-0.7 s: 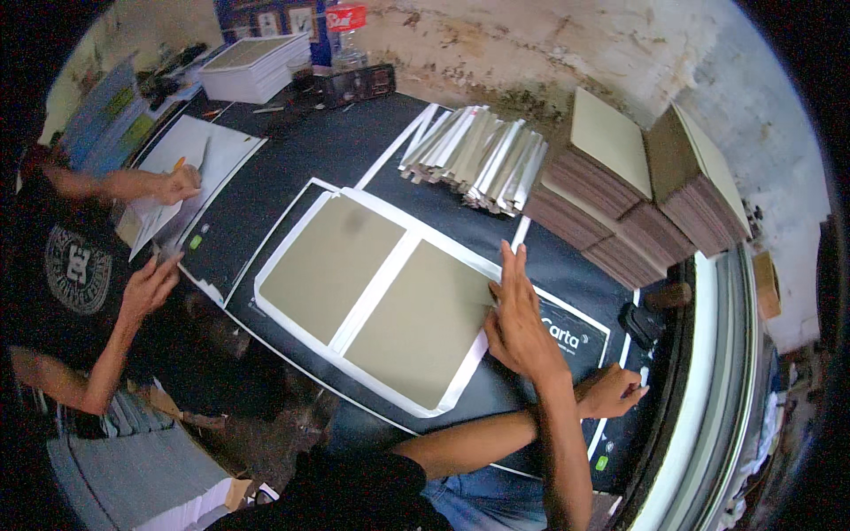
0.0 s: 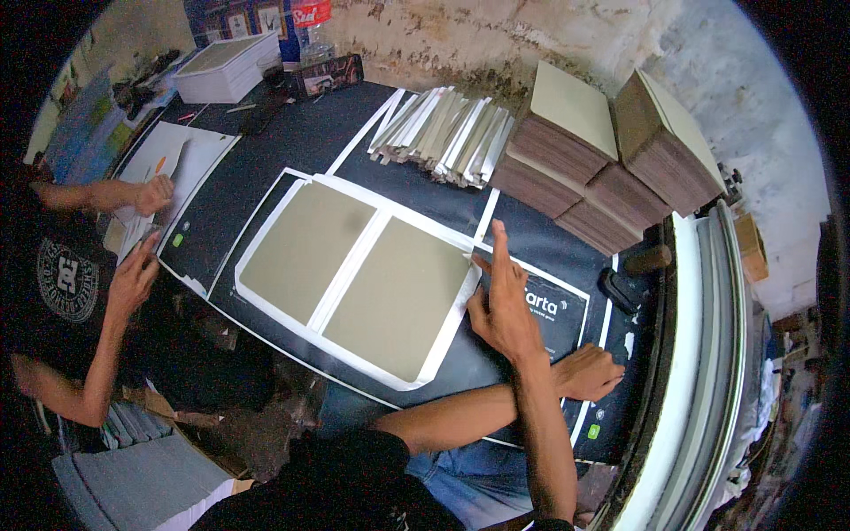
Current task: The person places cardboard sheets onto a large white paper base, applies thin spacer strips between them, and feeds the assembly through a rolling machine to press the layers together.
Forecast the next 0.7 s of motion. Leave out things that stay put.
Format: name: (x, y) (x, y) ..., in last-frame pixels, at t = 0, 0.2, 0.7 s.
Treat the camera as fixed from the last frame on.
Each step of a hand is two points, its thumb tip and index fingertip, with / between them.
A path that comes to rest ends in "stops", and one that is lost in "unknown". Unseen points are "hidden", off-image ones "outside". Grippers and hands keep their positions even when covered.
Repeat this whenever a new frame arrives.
left hand: (618, 379)/(605, 376) (618, 377)/(605, 376) (625, 363)/(627, 355)
right hand: (483, 292)/(503, 224) (479, 291)/(492, 222) (563, 250)/(568, 241)

